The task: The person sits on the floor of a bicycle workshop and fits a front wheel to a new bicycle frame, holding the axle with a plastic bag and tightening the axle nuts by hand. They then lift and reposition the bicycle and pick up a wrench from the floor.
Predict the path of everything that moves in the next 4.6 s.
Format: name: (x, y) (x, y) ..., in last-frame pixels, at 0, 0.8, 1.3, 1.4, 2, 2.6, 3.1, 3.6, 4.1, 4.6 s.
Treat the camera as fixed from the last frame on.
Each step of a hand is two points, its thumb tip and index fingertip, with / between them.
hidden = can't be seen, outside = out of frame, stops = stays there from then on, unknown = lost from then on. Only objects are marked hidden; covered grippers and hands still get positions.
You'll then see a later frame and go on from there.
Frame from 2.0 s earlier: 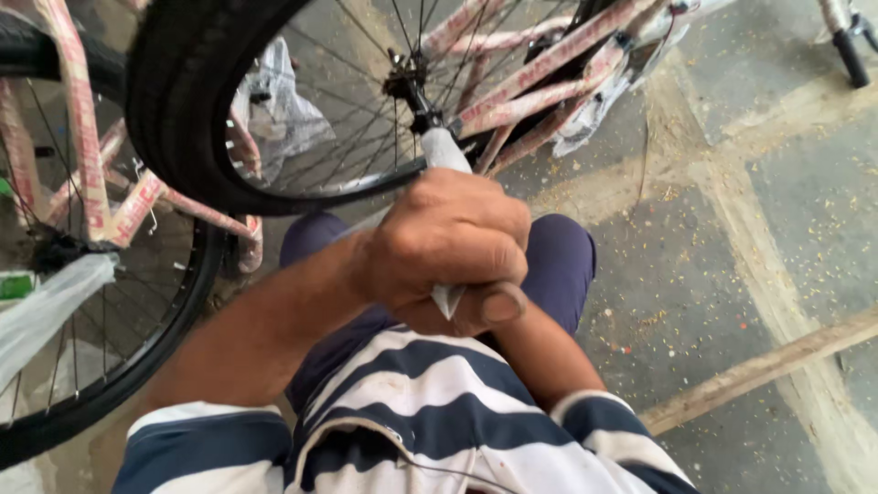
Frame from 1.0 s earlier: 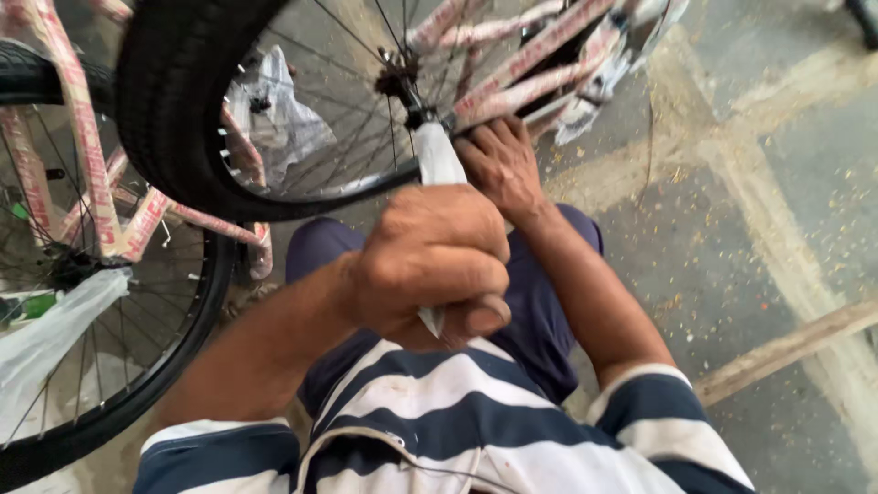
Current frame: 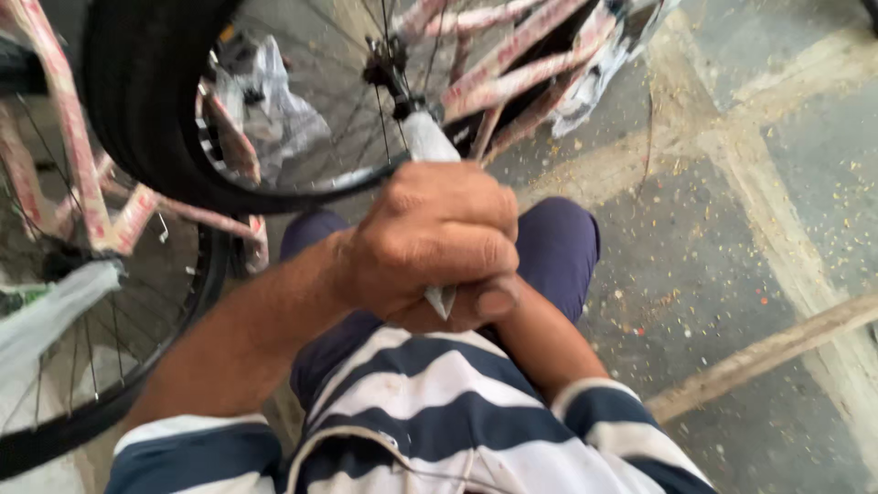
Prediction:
pink and white bicycle: (501, 66) (492, 65) (491, 66) (499, 64) (493, 64) (474, 64) (500, 60) (498, 53) (509, 26) (521, 28)
left hand: (522, 301)/(498, 271) (519, 303)/(491, 273) (529, 293)/(499, 267) (522, 299)/(497, 271) (527, 314)/(491, 279) (495, 328)/(477, 303) (524, 312)/(495, 291) (540, 310)/(512, 291) (523, 299)/(502, 284) (508, 273)/(495, 263)
right hand: (399, 213)/(397, 194) (435, 190)/(436, 162) (400, 218)/(402, 192) (417, 212)/(420, 187) (410, 206)/(410, 183) (433, 157)/(432, 138) (449, 156)/(446, 136) (442, 154)/(444, 146) (455, 153)/(450, 137) (452, 151)/(440, 134)

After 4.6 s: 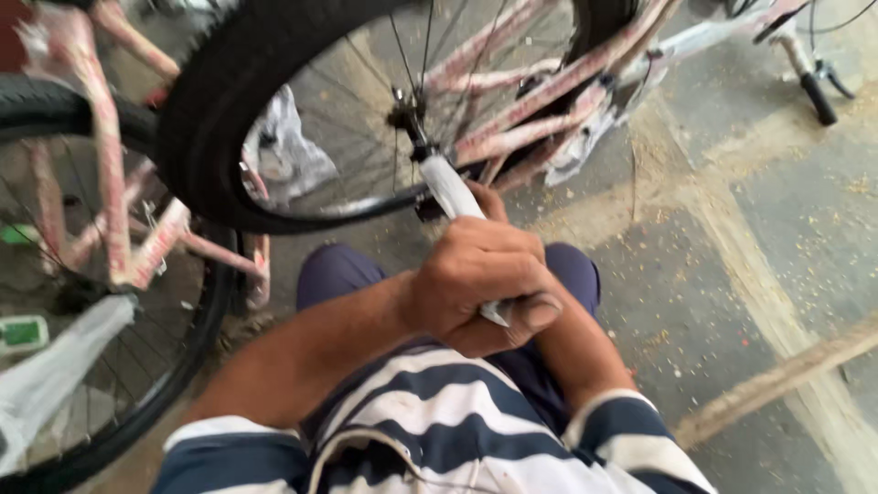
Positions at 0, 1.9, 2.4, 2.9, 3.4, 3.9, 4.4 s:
pink and white bicycle: (549, 103) (534, 98) (526, 98) (531, 90) (539, 98) (532, 96) (666, 97)
left hand: (551, 308)/(538, 298) (282, 84)/(208, 37) (280, 95)/(208, 70) unknown
right hand: (473, 199)/(462, 183) (467, 184)/(466, 164) (479, 168)/(497, 162) (466, 180)/(479, 171) (479, 167)/(492, 163) (516, 104)/(503, 116) (560, 214)/(550, 230)

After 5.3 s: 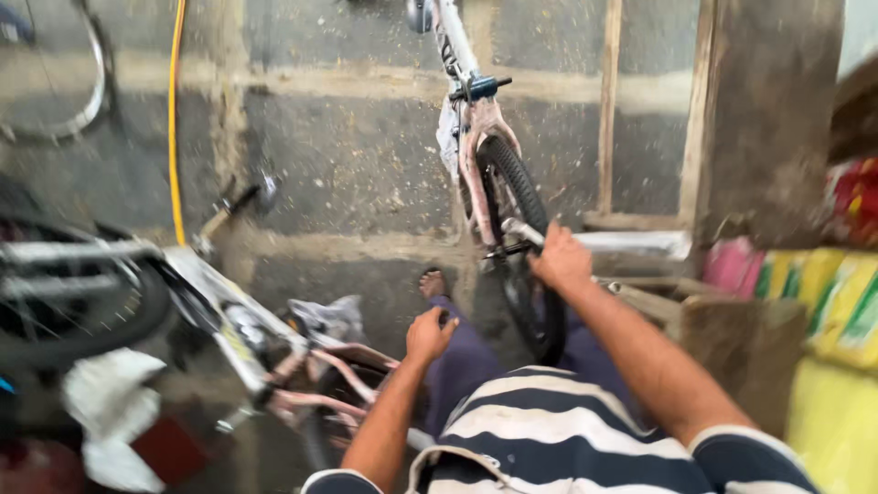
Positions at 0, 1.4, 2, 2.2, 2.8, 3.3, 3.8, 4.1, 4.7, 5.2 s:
pink and white bicycle: (475, 117) (454, 44) (502, 7) (551, 0) (559, 42) (429, 1) stops
white and black bicycle with pink-wrapped stays: (233, 329) (233, 329) (233, 329) (233, 329) (233, 329) (233, 329) (233, 329) (233, 329) (233, 329) (144, 296)
silver ring wrench: (535, 237) (532, 231) (589, 285) (603, 289) (545, 216) (310, 112) (215, 63) (177, 38) outside outside
left hand: (461, 315)/(446, 309) outside outside outside outside outside/(685, 5) (339, 156)/(349, 188) (196, 167)/(196, 198) outside outside
right hand: (526, 255)/(554, 221) (533, 204)/(535, 208) (585, 259)/(579, 268) (598, 263)/(594, 269) (563, 197)/(562, 203) (309, 98)/(299, 95) (205, 46)/(211, 54) (170, 21)/(176, 23) outside outside

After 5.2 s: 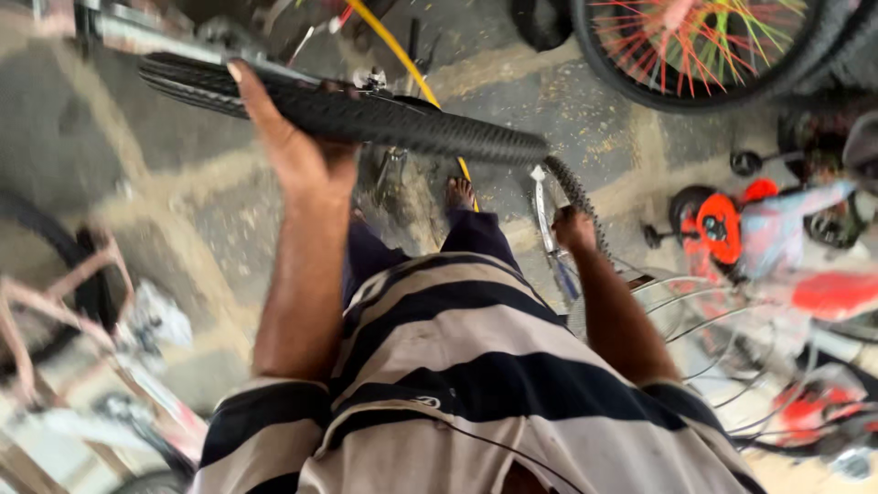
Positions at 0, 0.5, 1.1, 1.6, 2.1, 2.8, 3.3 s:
white and black bicycle with pink-wrapped stays: (261, 75) (234, 184) (261, 277) (269, 270) (221, 241) (136, 186) (125, 186)
silver ring wrench: (545, 220) (517, 178) (518, 235) (497, 222) (444, 156) (188, 303) (299, 277)
left hand: (234, 80)/(285, 63) (86, 366)/(152, 316) (172, 413)/(205, 386) (214, 385)/(210, 375) (223, 408)/(188, 420) (155, 277)/(175, 252) (283, 258)/(289, 257)
right hand: (545, 209)/(547, 212) (524, 192)/(524, 180) (537, 250)/(537, 238) (517, 235)/(516, 221) (454, 167)/(451, 149) (210, 198)/(202, 193) (117, 111)/(104, 103)

